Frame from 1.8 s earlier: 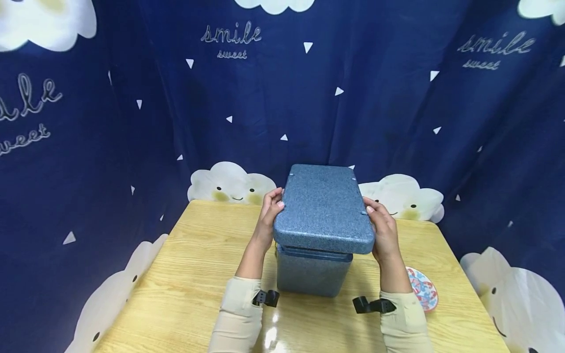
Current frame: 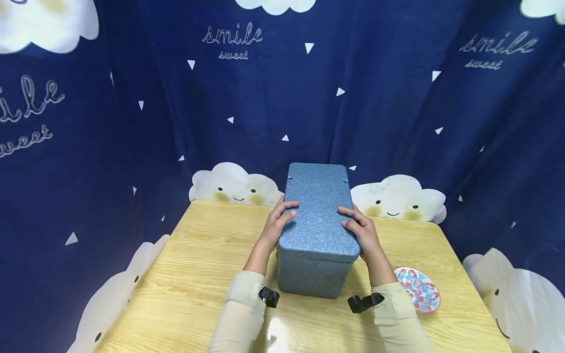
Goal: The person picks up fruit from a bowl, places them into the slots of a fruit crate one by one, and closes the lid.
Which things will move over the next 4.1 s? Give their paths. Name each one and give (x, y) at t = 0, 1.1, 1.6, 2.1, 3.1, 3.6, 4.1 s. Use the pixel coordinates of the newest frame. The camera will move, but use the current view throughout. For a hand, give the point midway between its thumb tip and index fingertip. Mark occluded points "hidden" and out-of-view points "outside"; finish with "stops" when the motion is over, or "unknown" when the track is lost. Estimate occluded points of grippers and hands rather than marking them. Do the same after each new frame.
left hand: (298, 208) (299, 203) (299, 205) (298, 210) (296, 206) (296, 193) (297, 191)
right hand: (344, 215) (345, 213) (344, 213) (343, 215) (346, 210) (342, 192) (343, 190)

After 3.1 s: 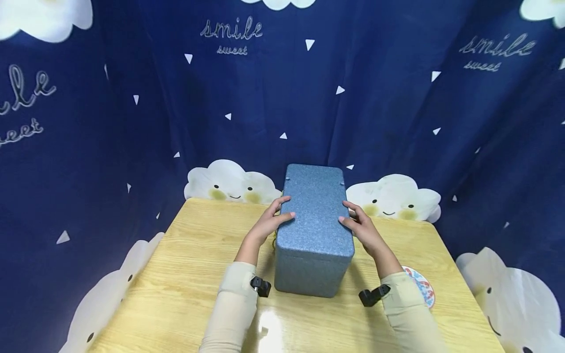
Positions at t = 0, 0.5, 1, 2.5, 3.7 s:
left hand: (295, 205) (294, 191) (295, 190) stops
right hand: (344, 209) (340, 191) stops

